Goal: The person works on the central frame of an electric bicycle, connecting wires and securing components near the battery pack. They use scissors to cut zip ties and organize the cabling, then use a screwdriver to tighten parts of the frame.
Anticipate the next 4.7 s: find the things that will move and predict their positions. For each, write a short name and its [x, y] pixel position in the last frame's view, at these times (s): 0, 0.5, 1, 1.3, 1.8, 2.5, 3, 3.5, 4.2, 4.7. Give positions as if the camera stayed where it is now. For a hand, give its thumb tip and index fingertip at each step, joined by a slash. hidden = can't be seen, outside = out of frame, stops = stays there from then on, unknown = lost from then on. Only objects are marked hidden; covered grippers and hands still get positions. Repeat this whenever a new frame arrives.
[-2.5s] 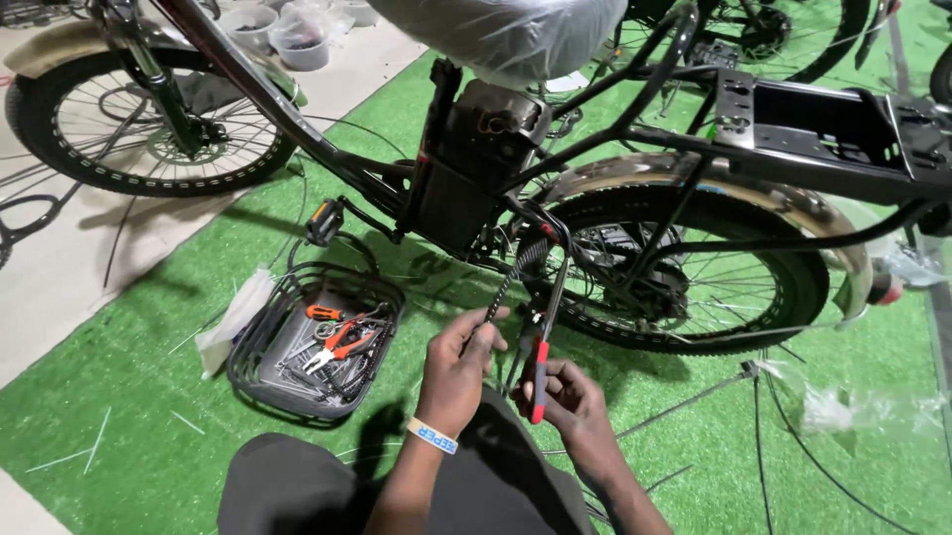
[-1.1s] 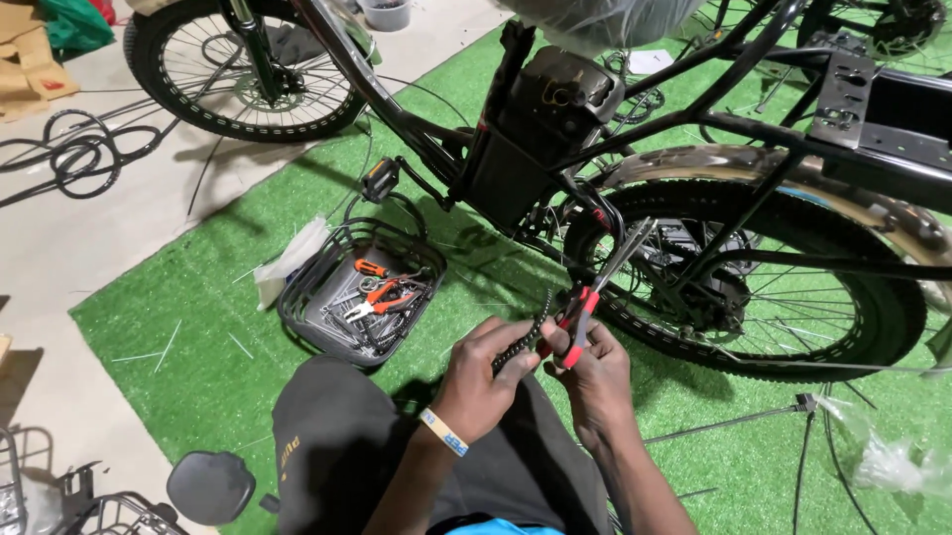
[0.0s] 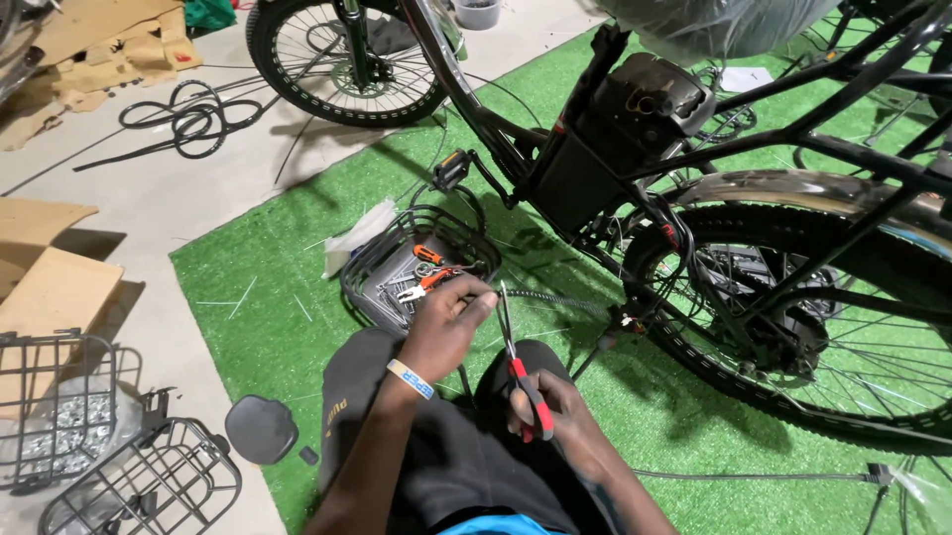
red-handled scissors: [515, 363] [498, 358] [490, 350] [489, 346] [541, 336] [476, 285] [399, 273] stops
long black spiral cable wrap: [488, 294] [463, 280] [463, 293] [465, 296] [467, 306] [427, 306] [431, 291] [461, 270] [424, 272] [436, 304]
short black spiral cable wrap: hidden hidden hidden hidden hidden hidden hidden hidden [481, 225] [506, 188]
left hand: [490, 305]/[496, 301] [467, 306]/[471, 300] [460, 295]/[481, 280] [466, 305]/[483, 321] [458, 312]/[463, 295] [414, 288]/[427, 290] [398, 269]/[414, 266] [427, 248]/[443, 251] [390, 201]/[399, 187] [466, 208]/[460, 200]
right hand: [516, 396]/[515, 405] [496, 391]/[494, 403] [514, 365]/[477, 392] [500, 364]/[487, 381] [524, 361]/[527, 362] [475, 292]/[477, 291] [468, 298]/[465, 290] [479, 310]/[487, 291] [457, 184]/[455, 183] [513, 183]/[503, 188]

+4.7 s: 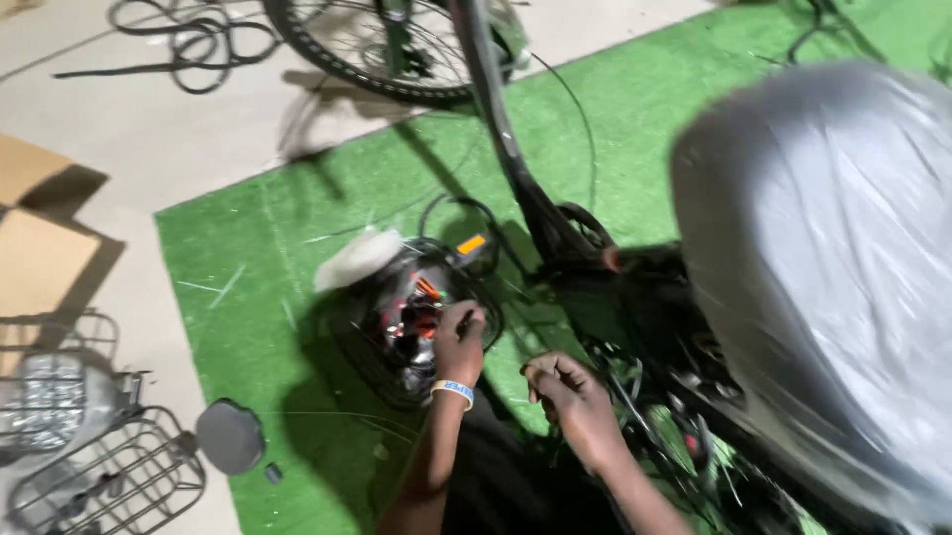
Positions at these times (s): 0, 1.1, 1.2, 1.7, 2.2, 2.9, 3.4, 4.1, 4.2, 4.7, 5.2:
short black spiral cable wrap: [533, 380] [784, 486] [786, 485] hidden hidden hidden hidden hidden hidden hidden hidden
black wire bundle with connectors: hidden [709, 444] [707, 439] [717, 461] [716, 441] [701, 408] [702, 413] [712, 447] [711, 444] [693, 438] [691, 444]
left hand: [481, 324]/[476, 309] [720, 460]/[726, 443] [703, 442]/[707, 431] [744, 446]/[742, 440] [708, 424]/[707, 405] [703, 372]/[707, 364] [720, 383]/[723, 383] [722, 419]/[728, 428] [722, 414]/[725, 419] [716, 435]/[736, 410] [706, 443]/[710, 422]
right hand: [542, 376]/[528, 378] [774, 491]/[796, 471] [773, 496]/[789, 476] [764, 516]/[765, 479] [791, 460]/[784, 452] [755, 433]/[768, 428] [751, 418]/[748, 395] [761, 499]/[779, 471] [776, 488]/[797, 461] [755, 466]/[746, 429] [720, 482]/[745, 447]

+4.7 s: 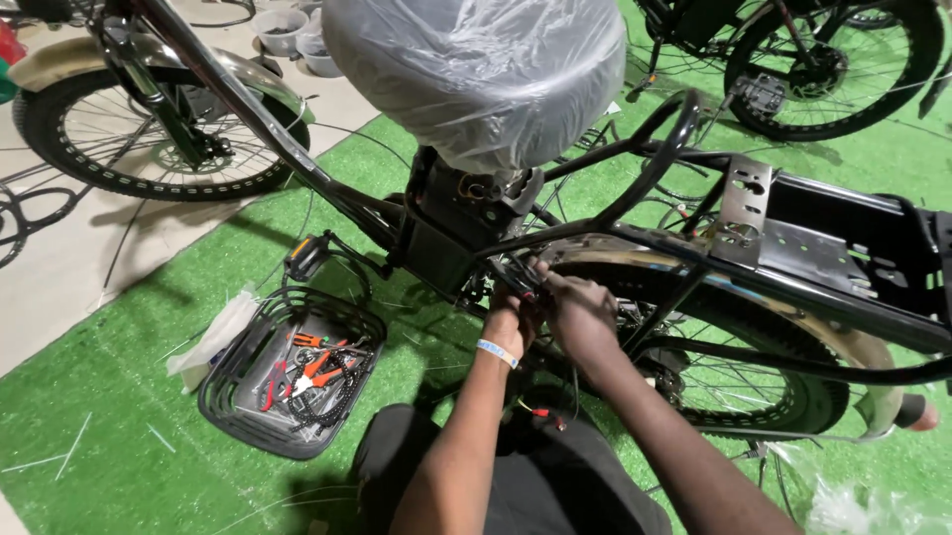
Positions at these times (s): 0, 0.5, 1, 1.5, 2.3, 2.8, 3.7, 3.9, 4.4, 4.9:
black wire bundle with connectors: [535, 327] [545, 338] [517, 333] [456, 290] [472, 374] [481, 357] [492, 306] [489, 302] [486, 298] [483, 296]
left hand: [545, 312]/[550, 286] [541, 322]/[536, 304] [490, 319]/[488, 314] [455, 301]/[441, 302] [483, 419]/[490, 444] [486, 275]/[495, 275] [482, 283]/[485, 270] [472, 280]/[477, 271] [466, 280]/[471, 266] [465, 283]/[477, 276]
right hand: [558, 306]/[542, 283] [558, 343]/[569, 311] [580, 346]/[602, 339] [566, 349]/[563, 334] [468, 353]/[460, 356] [463, 388]/[470, 403] [503, 283]/[501, 289] [505, 293]/[501, 306] [497, 294]/[494, 303] [492, 290]/[493, 297]

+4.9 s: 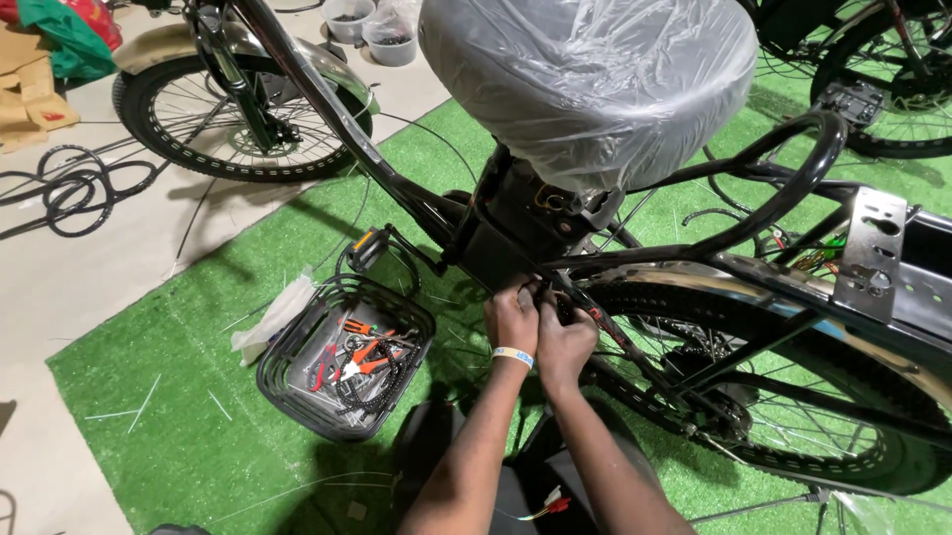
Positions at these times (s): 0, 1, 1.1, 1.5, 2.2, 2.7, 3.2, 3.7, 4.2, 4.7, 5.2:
short black spiral cable wrap: hidden hidden hidden hidden [534, 324] [528, 341] [529, 348] [529, 369] [528, 314] [523, 318] [523, 336]
black wire bundle with connectors: [540, 309] [544, 290] [544, 290] [549, 295] [540, 307] [536, 314] [543, 309] [538, 315] [530, 323] [526, 324] [532, 317]
left hand: [522, 294]/[534, 287] [528, 291]/[534, 282] [528, 286]/[532, 278] [537, 270]/[534, 283] [539, 274]/[522, 298] [534, 281]/[523, 303] [535, 297]/[529, 296] [538, 302]/[530, 296] [526, 303]/[524, 320] [522, 302]/[518, 303] [527, 279]/[522, 311]
right hand: [550, 303]/[549, 311] [545, 290]/[546, 289] [547, 292]/[548, 291] [562, 292]/[561, 295] [551, 299]/[550, 296] [534, 304]/[541, 302] [542, 314]/[551, 311] [562, 306]/[560, 312] [543, 308]/[542, 306] [546, 312]/[539, 303] [533, 302]/[533, 298]

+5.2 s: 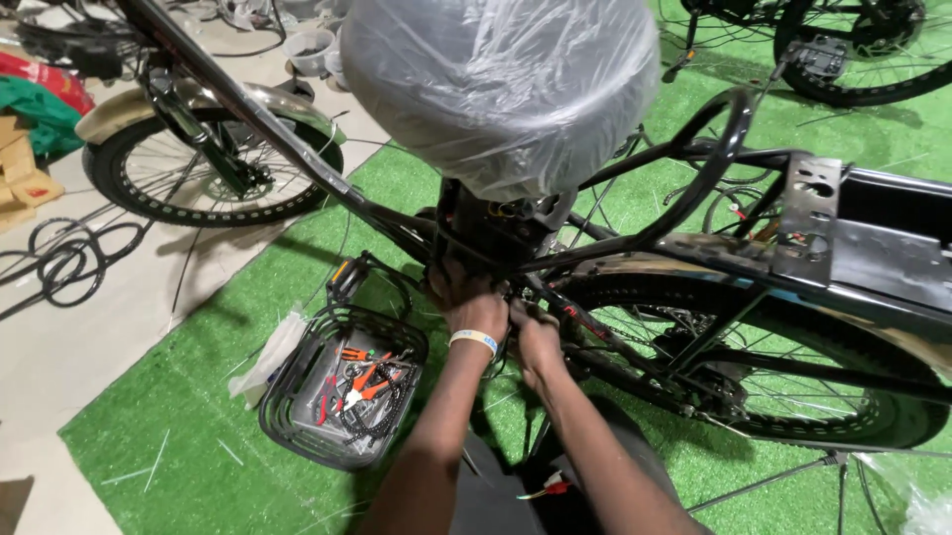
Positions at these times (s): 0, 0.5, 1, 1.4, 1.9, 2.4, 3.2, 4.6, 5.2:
short black spiral cable wrap: [504, 345] [543, 353] [585, 361] [529, 332] [515, 313] [501, 319] [503, 319] [509, 320] [488, 314]
black wire bundle with connectors: [510, 324] [531, 405] [521, 327] [516, 311] [516, 326] [508, 322] [507, 333] [513, 332] [506, 342]
left hand: [497, 289]/[500, 320] [524, 302]/[524, 328] [513, 306]/[506, 303] [511, 308]/[508, 310] [506, 307]/[509, 311] [498, 313]/[491, 315] [500, 304]/[494, 305] [503, 319]/[502, 312] [495, 319]/[482, 308]
right hand: [509, 309]/[510, 305] [529, 312]/[537, 318] [515, 311]/[523, 311] [538, 352]/[534, 351] [522, 317]/[524, 316] [516, 308]/[513, 313] [511, 308]/[510, 312] [517, 320]/[522, 324] [513, 313]/[509, 319]

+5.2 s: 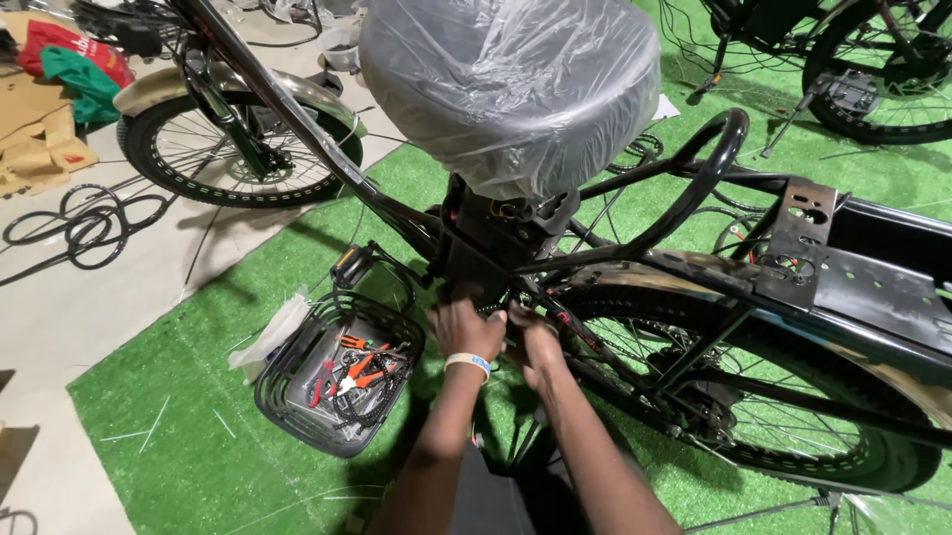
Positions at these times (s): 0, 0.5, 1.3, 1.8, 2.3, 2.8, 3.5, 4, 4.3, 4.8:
short black spiral cable wrap: [491, 309] [525, 310] [513, 319] [502, 324] [505, 329] [514, 318] [505, 325] [492, 319] [498, 319] [508, 329]
black wire bundle with connectors: [506, 339] [525, 337] [517, 337] [510, 343] [506, 356] [518, 340] [508, 352] [507, 340] [511, 347] [519, 343]
left hand: [496, 314]/[485, 303] [509, 312]/[508, 319] [504, 313]/[507, 315] [503, 318]/[496, 318] [496, 306]/[506, 317] [503, 327]/[502, 327] [500, 323]/[500, 321] [485, 337]/[480, 324] [497, 327]/[500, 326] [510, 340]/[505, 321]
right hand: [516, 311]/[512, 318] [510, 300]/[515, 303] [526, 326]/[528, 335] [518, 314]/[510, 317] [512, 325]/[518, 326] [506, 313]/[512, 321] [525, 338]/[532, 334] [512, 311]/[505, 322] [511, 313]/[510, 323] [514, 313]/[522, 320]

